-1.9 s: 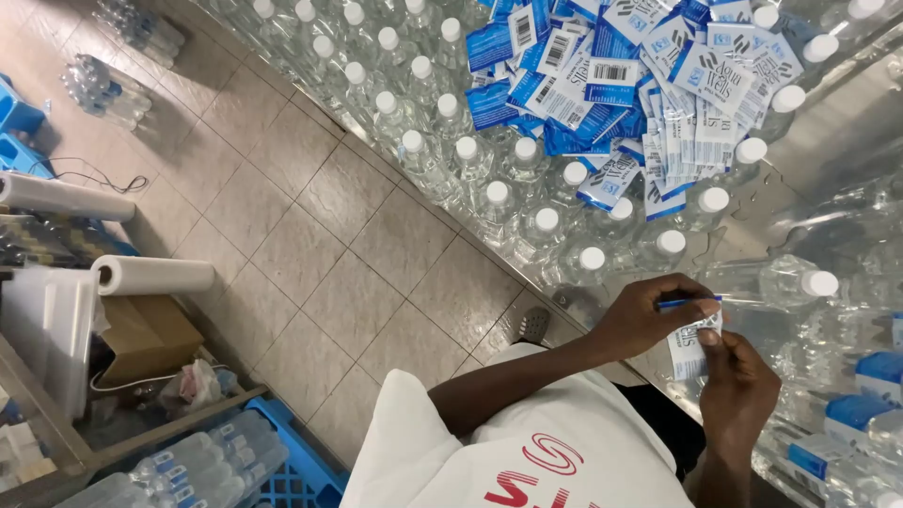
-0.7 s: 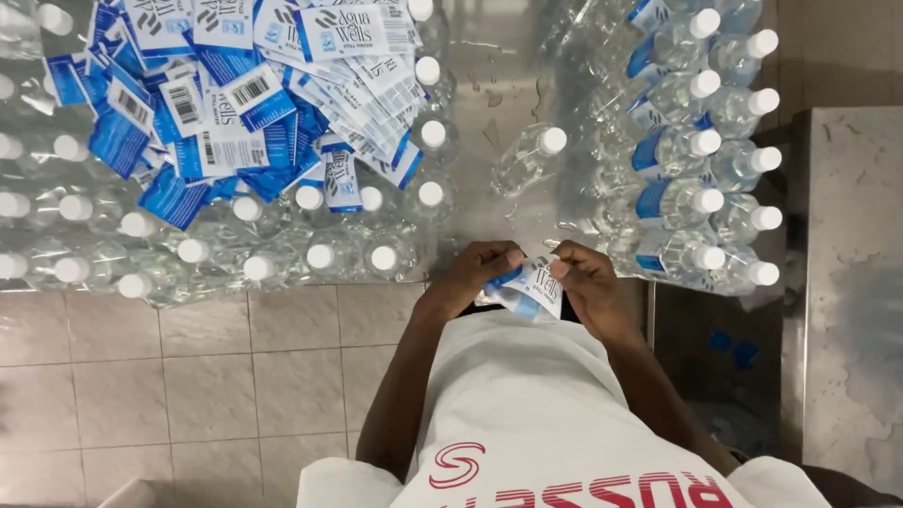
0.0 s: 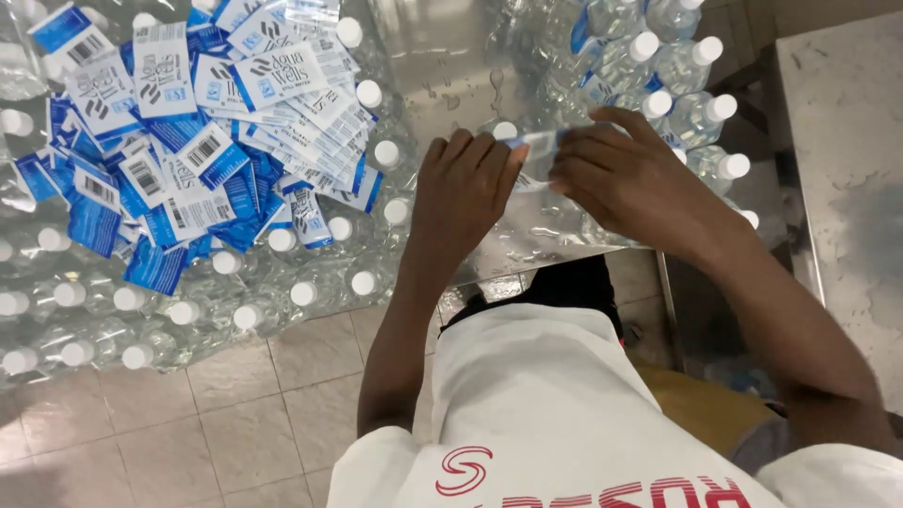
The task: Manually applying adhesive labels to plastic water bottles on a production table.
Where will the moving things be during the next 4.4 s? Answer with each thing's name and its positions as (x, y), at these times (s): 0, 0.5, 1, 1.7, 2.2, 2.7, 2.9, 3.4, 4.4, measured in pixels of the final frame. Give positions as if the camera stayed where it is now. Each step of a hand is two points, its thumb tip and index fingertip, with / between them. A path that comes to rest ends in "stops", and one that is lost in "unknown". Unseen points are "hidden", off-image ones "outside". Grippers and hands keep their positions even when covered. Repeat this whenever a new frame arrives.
blue and white label sleeve: (536, 155) (504, 134) (500, 140) (497, 140) (501, 136) (507, 135) (508, 127) (507, 139) (518, 208)
clear water bottle with white cap: (502, 147) (502, 139) (500, 143) (500, 147) (499, 144) (499, 142) (502, 136) (502, 140) (515, 215)
left hand: (530, 159)/(501, 167) (479, 122)/(477, 128) (478, 115)/(479, 134) (496, 129)/(481, 165) (481, 140)/(487, 124) (475, 137)/(493, 98) (470, 136)/(484, 112) (492, 104)/(495, 113) (494, 217)/(510, 209)
right hand: (554, 182)/(560, 173) (522, 160)/(522, 150) (514, 157)/(524, 151) (505, 177)/(515, 172) (499, 174)/(517, 156) (489, 161)/(520, 130) (488, 157)/(509, 103) (478, 180)/(522, 109) (524, 247)/(529, 223)

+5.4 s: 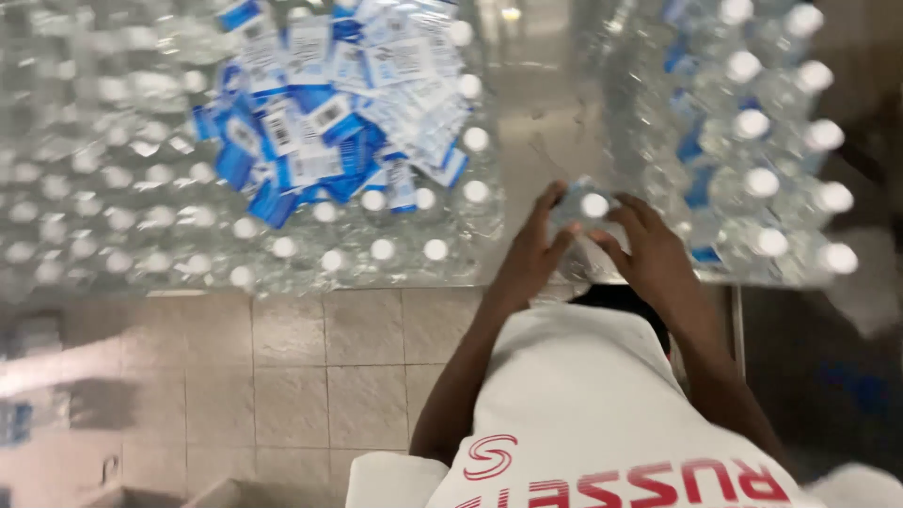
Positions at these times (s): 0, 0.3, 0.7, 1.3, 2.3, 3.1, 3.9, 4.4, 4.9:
blue and white label sleeve: (584, 206) (605, 193) (591, 190) (594, 209) (584, 209) (587, 217) (583, 222) stops
clear water bottle with white cap: (584, 214) (601, 207) (589, 202) (594, 212) (581, 213) (589, 219) (585, 222) (585, 226) (580, 228)
left hand: (576, 224)/(560, 182) (584, 200)/(582, 160) (580, 196)/(583, 181) (576, 194)/(588, 171) (575, 249)/(579, 237) (579, 248)/(585, 238) (572, 250)/(572, 210) (559, 256)/(552, 214) (550, 254)/(551, 221)
right hand: (590, 233)/(606, 215) (603, 214)/(623, 182) (585, 204)/(598, 173) (581, 239)/(621, 203) (601, 240)/(599, 229) (607, 242)/(608, 224) (588, 254)/(620, 189) (568, 256)/(603, 199) (562, 248)/(602, 210)

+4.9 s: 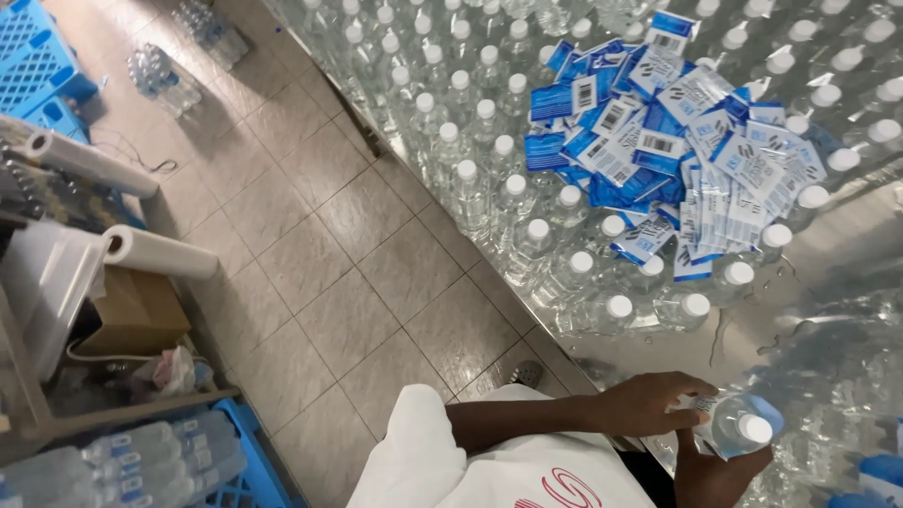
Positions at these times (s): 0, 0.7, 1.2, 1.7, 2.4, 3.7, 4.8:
blue and white label sleeve: (731, 422) (752, 423) (752, 427) (722, 409) (732, 422) (743, 424) (755, 423)
clear water bottle with white cap: (731, 423) (744, 430) (749, 427) (708, 413) (728, 423) (730, 424) (743, 424)
left hand: (704, 416)/(715, 393) (721, 400)/(757, 395) (760, 409)/(754, 406) (698, 384)/(741, 384) (728, 394)/(773, 397) (750, 394)/(757, 403) (716, 404)/(768, 402)
right hand: (682, 415)/(758, 430) (734, 440)/(756, 433) (782, 433)/(782, 410) (744, 418)/(741, 390) (761, 435)/(757, 410) (760, 441)/(776, 421) (746, 441)/(747, 446)

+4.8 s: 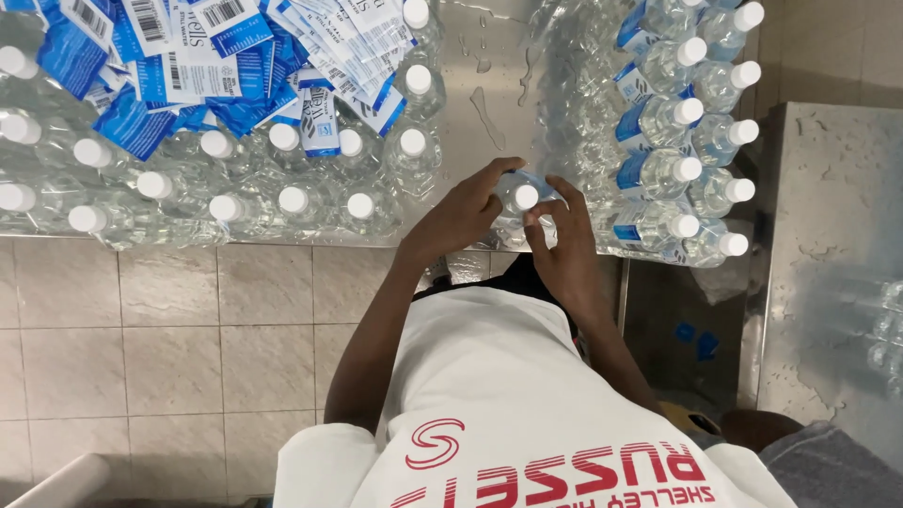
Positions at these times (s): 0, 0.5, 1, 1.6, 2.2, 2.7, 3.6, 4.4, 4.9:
left hand: (493, 206)/(522, 166) (503, 196)/(514, 159) (500, 201)/(506, 166) (498, 185)/(507, 164) (517, 167)/(523, 173) (510, 169)/(527, 165) (507, 220)/(500, 168) (506, 218)/(487, 169) (511, 216)/(498, 169)
right hand: (529, 215)/(534, 216) (514, 236)/(533, 225) (507, 232)/(565, 178) (543, 201)/(539, 181) (544, 187)/(533, 171) (545, 192)/(534, 164) (507, 240)/(536, 228) (509, 231)/(517, 240) (555, 210)/(556, 196)

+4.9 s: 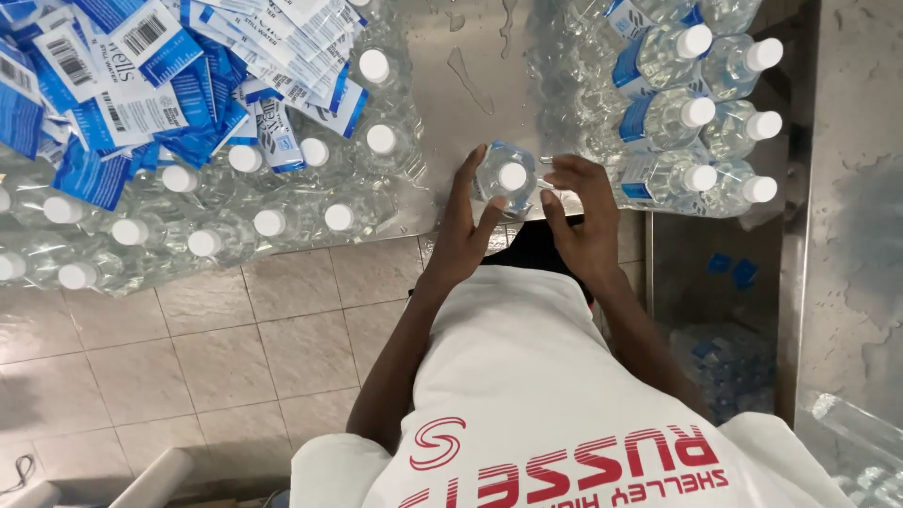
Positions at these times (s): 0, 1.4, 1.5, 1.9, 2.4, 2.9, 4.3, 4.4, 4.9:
left hand: (501, 199)/(481, 149) (469, 215)/(478, 201) (467, 214)/(477, 198) (471, 206)/(479, 196) (481, 200)/(487, 200) (471, 199)/(473, 195) (478, 159)/(511, 143) (481, 161)/(512, 143) (498, 145)/(521, 144)
right hand: (548, 187)/(547, 171) (503, 225)/(534, 152) (499, 224)/(536, 122) (492, 216)/(523, 126) (490, 214)/(518, 127) (484, 214)/(519, 131) (507, 211)/(497, 144) (512, 211)/(499, 146) (514, 213)/(512, 143)

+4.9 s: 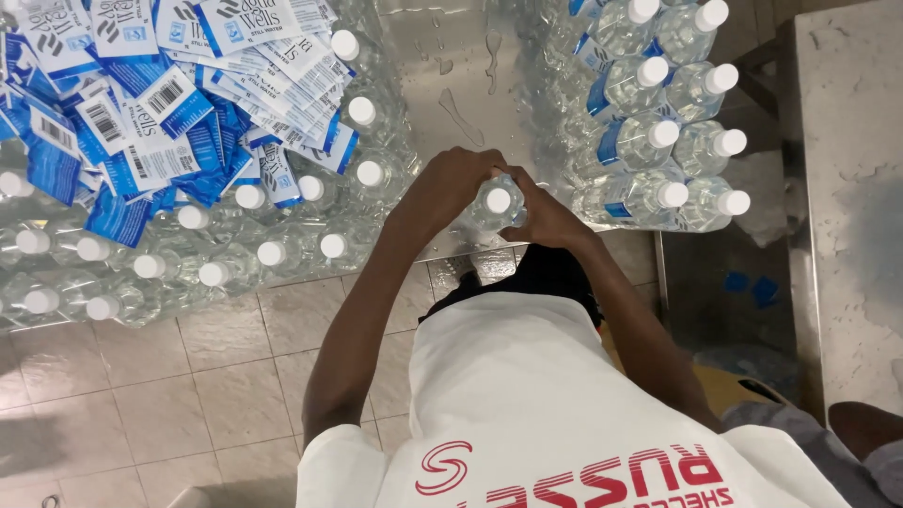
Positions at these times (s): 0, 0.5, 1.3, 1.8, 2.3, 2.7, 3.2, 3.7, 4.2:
left hand: (482, 173)/(504, 171) (479, 176)/(504, 176) (516, 173)/(515, 183) (519, 164)/(523, 170) (528, 248)/(491, 157) (516, 230)/(468, 160) (476, 219)/(455, 176) (460, 239)/(451, 216) (481, 241)/(489, 230)
right hand: (505, 235)/(499, 171) (509, 228)/(501, 183) (510, 228)/(511, 194) (510, 231)/(524, 191) (522, 223)/(522, 215) (513, 234)/(522, 188) (509, 237)/(508, 228) (492, 239)/(499, 236) (490, 241)/(495, 235)

